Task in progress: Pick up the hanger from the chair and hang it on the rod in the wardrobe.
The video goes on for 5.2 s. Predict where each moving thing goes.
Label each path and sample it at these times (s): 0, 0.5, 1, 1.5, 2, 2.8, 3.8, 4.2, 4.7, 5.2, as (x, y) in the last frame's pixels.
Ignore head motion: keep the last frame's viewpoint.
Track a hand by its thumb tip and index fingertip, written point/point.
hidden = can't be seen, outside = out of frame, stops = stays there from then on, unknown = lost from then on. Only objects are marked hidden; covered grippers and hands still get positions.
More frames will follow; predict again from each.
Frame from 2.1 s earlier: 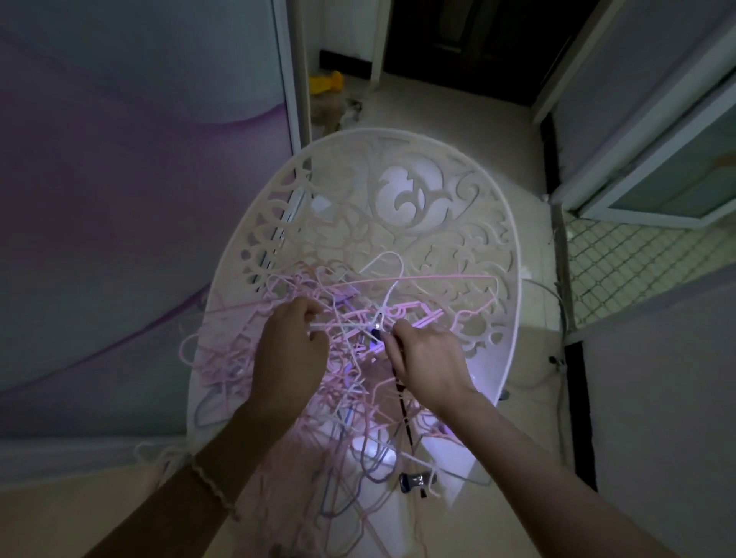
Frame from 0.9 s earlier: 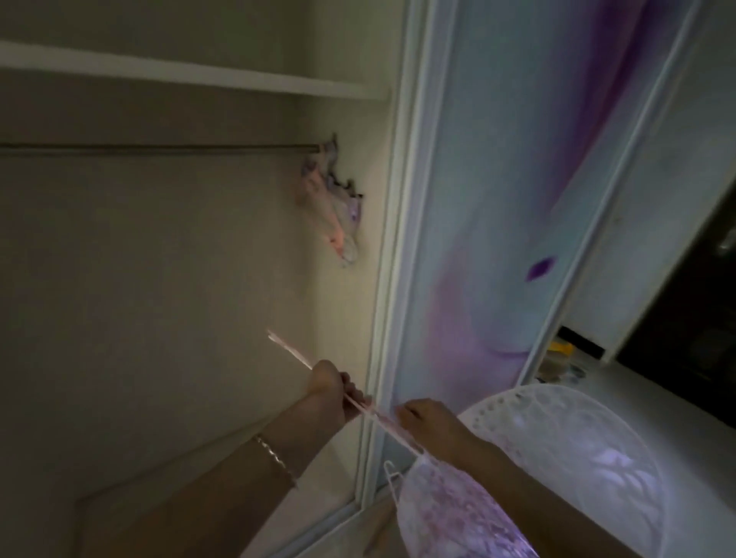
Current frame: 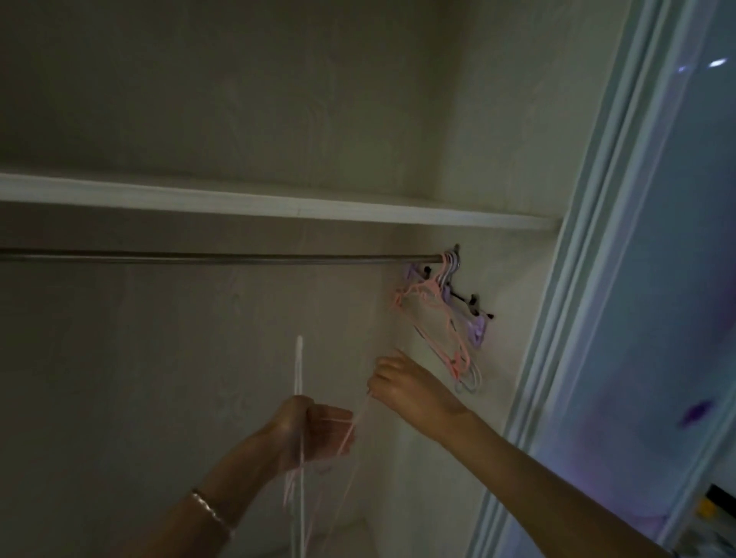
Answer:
thin pink hanger: (342, 454) (388, 390) (416, 313) (419, 318) (395, 324) (423, 326) stops
thin white hanger: (299, 449) (258, 447) (324, 403) (311, 379) (333, 356) (368, 333) (337, 381) (349, 397) (412, 318) (419, 320)
left hand: (317, 416)/(348, 426) (272, 419)/(279, 412) (331, 379)/(337, 369) (325, 370)/(331, 362) (346, 358)/(352, 353) (377, 338)/(385, 333) (334, 351)/(333, 344) (300, 391)/(302, 400) (320, 286)/(307, 246) (306, 304)/(300, 259)
right hand: (379, 397)/(381, 401) (433, 367)/(447, 385) (460, 313)/(457, 313) (435, 327)/(439, 324) (398, 285)/(400, 259) (421, 279)/(421, 253) (338, 386)/(334, 451) (360, 368)/(359, 369) (400, 284)/(397, 288) (409, 298)/(413, 289)

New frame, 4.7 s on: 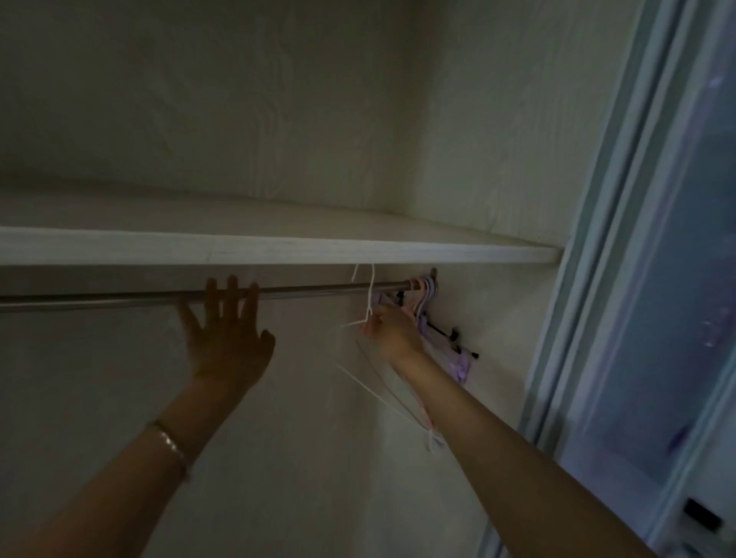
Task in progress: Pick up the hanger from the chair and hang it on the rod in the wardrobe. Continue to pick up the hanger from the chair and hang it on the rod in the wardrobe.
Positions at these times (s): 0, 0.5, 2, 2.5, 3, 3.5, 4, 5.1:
thin white hanger: (385, 362) (393, 362) (393, 372) (409, 376) stops
left hand: (269, 330)/(252, 279) (253, 350)/(245, 295) (310, 374)/(305, 320) outside outside outside outside outside
right hand: (371, 320)/(368, 324) (382, 333)/(385, 320) (378, 343)/(376, 307) outside outside outside outside outside

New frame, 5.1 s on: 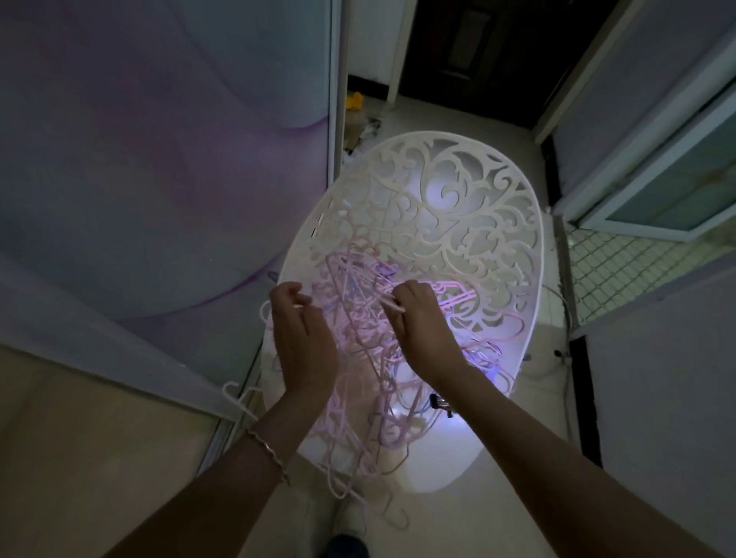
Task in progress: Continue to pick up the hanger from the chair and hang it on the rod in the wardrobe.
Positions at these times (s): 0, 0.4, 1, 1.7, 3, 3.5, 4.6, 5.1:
thin pink hanger: (362, 316) (358, 324) (370, 319) (529, 267) hidden hidden hidden hidden
thin white hanger: (385, 305) (388, 321) (379, 308) (474, 287) hidden hidden hidden hidden
left hand: (310, 303)/(311, 291) (347, 371)/(360, 372) (319, 372)/(341, 380) (548, 414)/(515, 338) unknown
right hand: (382, 298)/(389, 314) (385, 288)/(393, 316) (422, 237)/(403, 287) (616, 17)/(523, 120) unknown

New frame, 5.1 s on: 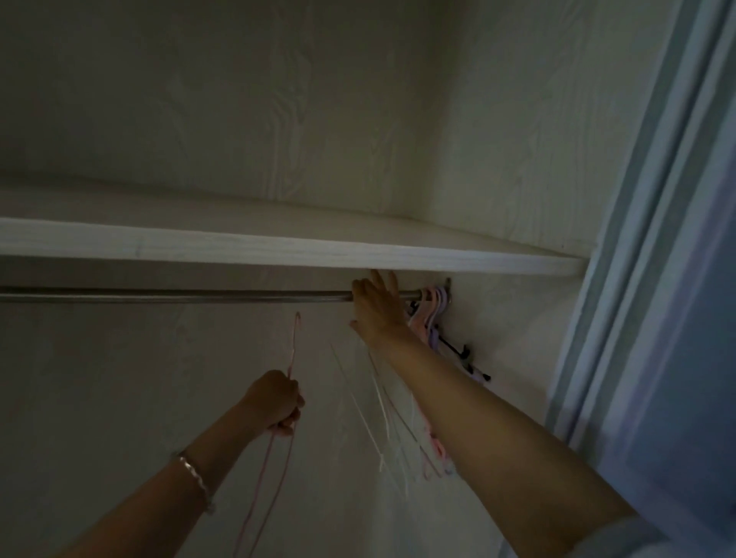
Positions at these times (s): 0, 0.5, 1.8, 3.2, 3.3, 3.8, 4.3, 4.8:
thin pink hanger: (276, 443) (291, 436) (366, 388) (408, 385) (408, 385) (401, 374) hidden hidden
thin white hanger: (377, 391) (411, 391) (421, 406) (421, 406) (421, 406) hidden hidden hidden
left hand: (291, 387)/(300, 409) (304, 382)/(311, 405) (304, 308)/(310, 316) (325, 316)/(319, 298) (327, 320)/(324, 303) (410, 419)/(403, 409) outside outside
right hand: (354, 320)/(357, 280) (402, 313)/(409, 271) (367, 295)/(361, 275) (409, 307)/(406, 275) (399, 313)/(401, 274) (395, 445)/(398, 415) outside outside

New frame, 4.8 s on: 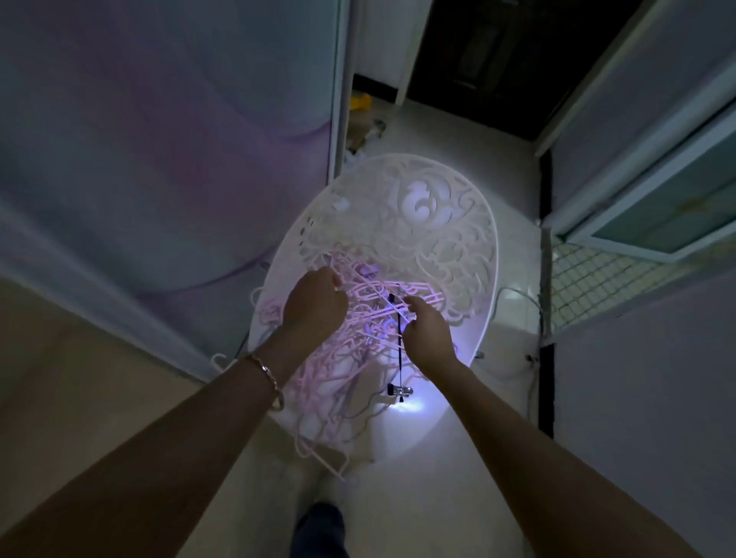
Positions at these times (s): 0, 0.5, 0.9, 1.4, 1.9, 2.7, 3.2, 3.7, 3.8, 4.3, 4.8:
thin pink hanger: hidden hidden hidden hidden (414, 333) (445, 278) (431, 239) (427, 290) (403, 302) outside hidden
thin white hanger: hidden hidden hidden hidden (397, 322) (420, 262) (408, 230) (401, 278) (378, 293) outside hidden
black clip hanger: (399, 349) (399, 349) (399, 349) (399, 349) (373, 329) (377, 304) (365, 268) (209, 270) (144, 285) hidden hidden
left hand: (335, 293)/(337, 286) (357, 331)/(354, 316) (356, 325)/(353, 315) (365, 312)/(365, 300) (353, 293)/(364, 293) (363, 320)/(364, 316) (336, 283)/(339, 288) (100, 329)/(74, 356) (20, 350)/outside unknown
right hand: (417, 328)/(404, 298) (380, 353)/(385, 317) (382, 337)/(380, 326) (382, 326)/(385, 327) (377, 303)/(392, 319) (438, 260)/(454, 286) (420, 211)/(437, 251) (397, 106)/(395, 186) (349, 160)/(357, 229) outside unknown

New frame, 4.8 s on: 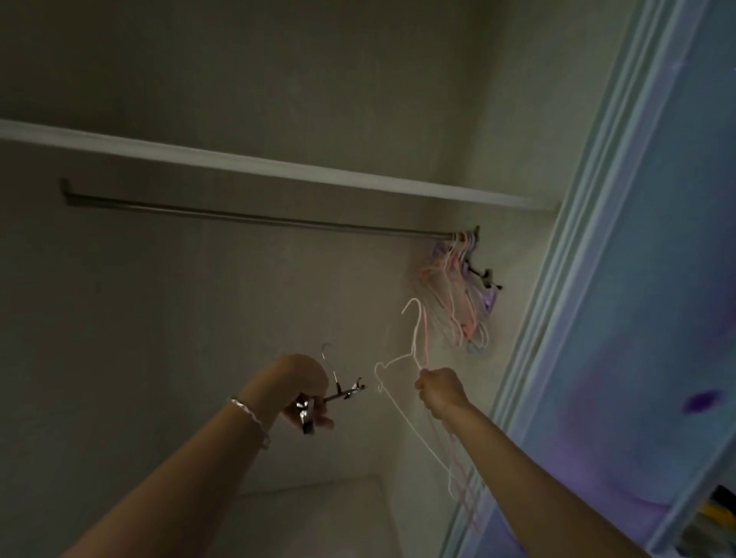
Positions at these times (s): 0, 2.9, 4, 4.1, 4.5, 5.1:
thin pink hanger: (443, 420) (434, 278) (445, 277) (447, 277) (450, 270) (450, 270)
thin white hanger: (417, 397) (367, 326) (377, 324) (379, 324) (388, 329) (420, 302)
black clip hanger: (333, 398) (363, 284) (367, 278) (370, 277) (378, 281) (364, 274)
left hand: (321, 409)/(323, 418) (373, 297)/(374, 296) (379, 292)/(380, 291) (382, 291)/(383, 291) (390, 301)/(391, 302) (373, 279)/(380, 296)
right hand: (422, 378)/(417, 390) (410, 242)/(418, 218) unknown

